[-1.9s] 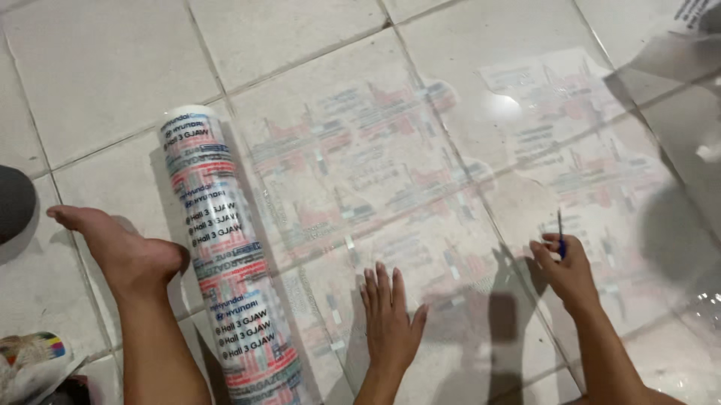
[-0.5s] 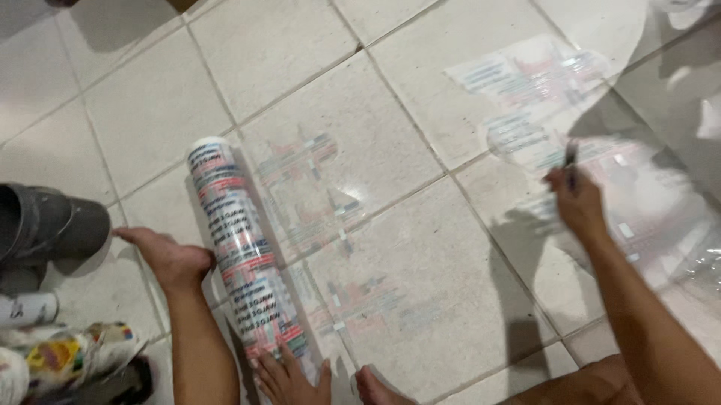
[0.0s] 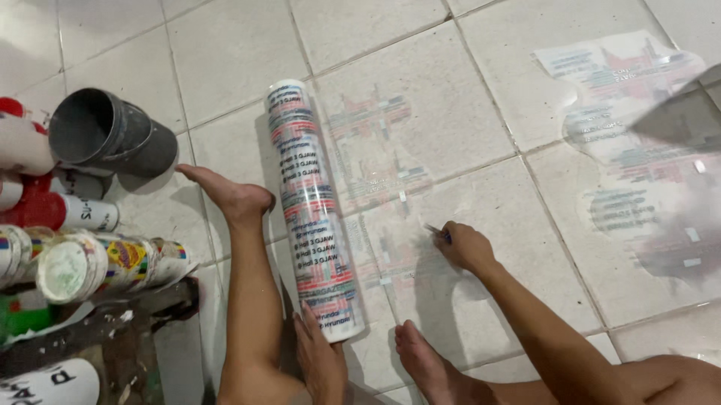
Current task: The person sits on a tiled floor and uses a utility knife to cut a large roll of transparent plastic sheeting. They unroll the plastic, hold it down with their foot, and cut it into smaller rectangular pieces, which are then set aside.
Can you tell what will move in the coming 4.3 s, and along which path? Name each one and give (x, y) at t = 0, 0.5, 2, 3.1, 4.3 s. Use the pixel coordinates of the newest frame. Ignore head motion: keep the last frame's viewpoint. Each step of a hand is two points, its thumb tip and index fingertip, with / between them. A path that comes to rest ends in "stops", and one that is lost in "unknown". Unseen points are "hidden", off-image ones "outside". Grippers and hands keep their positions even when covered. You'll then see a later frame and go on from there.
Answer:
roll of printed transparent plastic film: (312, 210) (311, 218) (314, 196) (297, 211) (305, 193)
small dark-handled scissors: (440, 234) (448, 231) (568, 194) (613, 193) (511, 294)
left hand: (175, 169)/(199, 178) (172, 177)/(184, 192) (215, 152)/(190, 179) (183, 173)/(187, 181) (197, 165)/(191, 170)
right hand: (438, 244)/(444, 238) (441, 236)/(447, 239) (553, 198)/(566, 215) (600, 195)/(617, 212) (519, 294)/(503, 308)

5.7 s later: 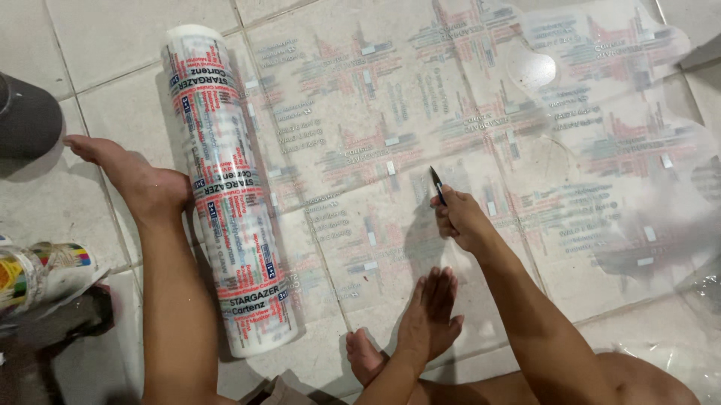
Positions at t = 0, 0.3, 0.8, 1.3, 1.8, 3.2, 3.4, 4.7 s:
small dark-handled scissors: (438, 187) (435, 164) (423, 129) (411, 83) (398, 30) (704, 111) outside (452, 205)
rectangular printed plastic piece: hidden hidden hidden hidden (478, 150) (599, 142) (623, 131) (646, 156)
left hand: (66, 145)/(74, 153) (66, 138)/(90, 152) (69, 140)/(77, 154) (76, 125)/(109, 147) (80, 124)/(91, 149) (79, 140)/(83, 159) (77, 140)/(83, 161) (42, 152)/(69, 161)
right hand: (446, 184)/(436, 204) (442, 161)/(432, 180) (431, 127)/(420, 145) (419, 81)/(408, 97) (406, 36)/(395, 52) (668, 126)/(667, 141) (717, 124)/(715, 136) (445, 215)/(449, 212)

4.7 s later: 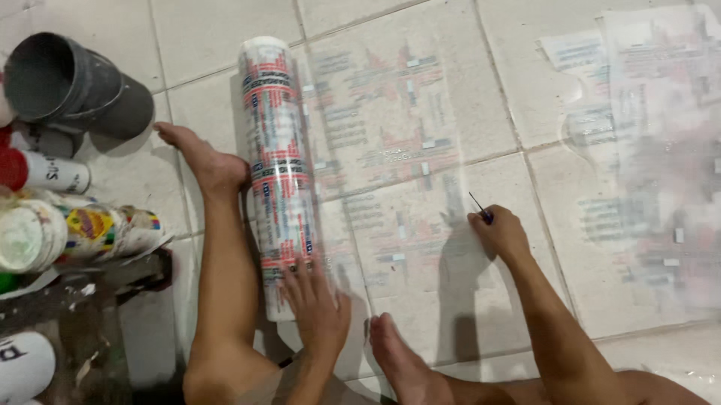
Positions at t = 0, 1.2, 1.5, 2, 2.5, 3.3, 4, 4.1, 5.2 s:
roll of printed transparent plastic film: (281, 178) (289, 190) (284, 187) (294, 180) stops
small dark-handled scissors: (482, 210) (577, 203) (591, 207) (542, 291) (511, 309) (500, 289) (481, 264) (477, 264) (445, 234)
left hand: (152, 128)/(163, 141) (132, 156)/(156, 164) (132, 158)/(156, 161) (216, 142)/(161, 143) (173, 137)/(168, 149) (166, 144)/(167, 148) (165, 146)/(165, 144) (164, 146)/(164, 143) (154, 149)/(161, 149)
right hand: (475, 219)/(479, 218) (558, 211)/(564, 227) (573, 214)/(576, 231) (544, 295)/(534, 284) (517, 307)/(501, 321) (506, 292)/(503, 312) (492, 268)/(507, 284) (486, 268)/(499, 284) (452, 238)/(467, 254)

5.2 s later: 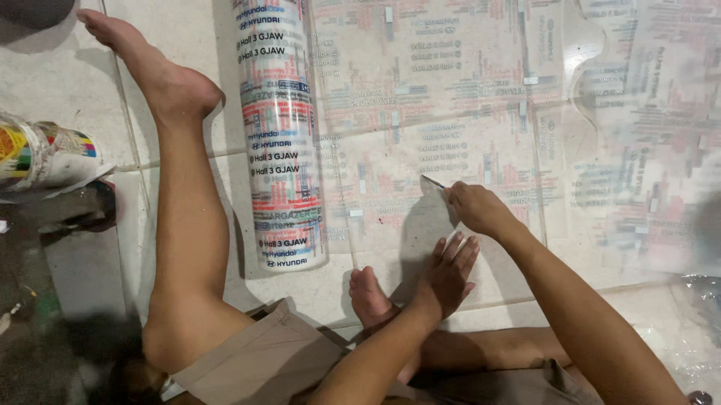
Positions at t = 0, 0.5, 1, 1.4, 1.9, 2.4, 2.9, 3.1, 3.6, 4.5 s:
small dark-handled scissors: (439, 186) (418, 177) (404, 155) (402, 144) (414, 135) (438, 127) (440, 118) (438, 106) (441, 94) (474, 48)
left hand: (81, 29)/(90, 37) (75, 29)/(88, 36) outside/(91, 28) (109, 1)/(91, 34) (80, 2)/(90, 33) outside/(94, 28) (80, 2)/(96, 31) (83, 0)/(96, 28) outside/(97, 33) outside/(108, 29)
right hand: (447, 191)/(459, 209) (423, 178)/(415, 202) (409, 159)/(392, 169) (407, 148)/(390, 148) (418, 136)/(407, 132) (445, 132)/(425, 145) (445, 121)/(428, 141) (443, 111)/(424, 123) (444, 97)/(433, 90) (480, 52)/(472, 76)

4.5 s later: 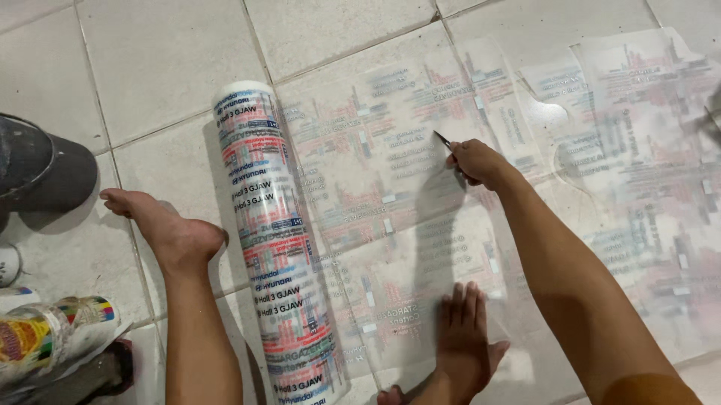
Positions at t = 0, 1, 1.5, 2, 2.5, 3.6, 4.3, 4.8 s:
small dark-handled scissors: (446, 142) (441, 127) (431, 125) (407, 118) (397, 103) (479, 113) (600, 205) outside
printed plastic strip with wavy edge: hidden hidden hidden hidden hidden (487, 197) (561, 197) (680, 173)
left hand: (101, 199)/(118, 214) (468, 198)/(439, 162) (469, 198)/(440, 161) (469, 197)/(440, 163) (470, 196)/(442, 163) (469, 200)/(438, 163) (391, 357)/(368, 324) (108, 206)/(123, 221)
right hand: (453, 143)/(451, 166) (454, 129)/(462, 142) (442, 128)/(456, 136) (412, 116)/(410, 138) (404, 103)/(418, 115) (467, 105)/(472, 119) (589, 207)/(591, 213) outside

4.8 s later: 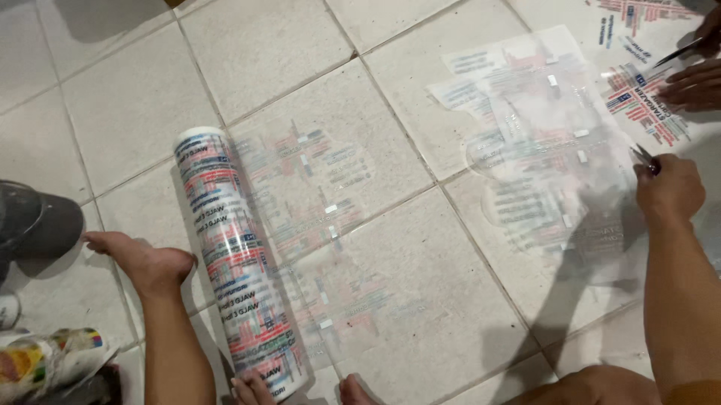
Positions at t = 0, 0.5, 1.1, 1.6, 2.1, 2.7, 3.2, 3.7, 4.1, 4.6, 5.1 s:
roll of printed transparent plastic film: (240, 264) (244, 253) (233, 261) (217, 268) stops
small dark-handled scissors: (647, 160) (401, 261) (404, 236) (435, 220) (454, 214) (454, 341) (441, 333) (432, 323) (425, 308) (424, 300) (409, 299)
printed plastic strip with wavy edge: (569, 158) (546, 171) stops
left hand: (81, 239)/(100, 255) (56, 262)/(93, 261) (52, 262)/(82, 271) (52, 273)/(69, 269) (50, 276)/(74, 271) (52, 281)/(80, 268) (60, 276)/(82, 266) (55, 283)/(79, 266) (54, 284)/(82, 270) stops
right hand: (631, 168)/(645, 170) (397, 272)/(396, 257) (402, 248)/(409, 251) (429, 227)/(449, 235) (448, 223)/(468, 231) (454, 338)/(447, 353) (441, 331)/(436, 349) (437, 326)/(438, 347) (431, 310)/(432, 333) (431, 299)/(446, 318) (414, 299)/(435, 312)

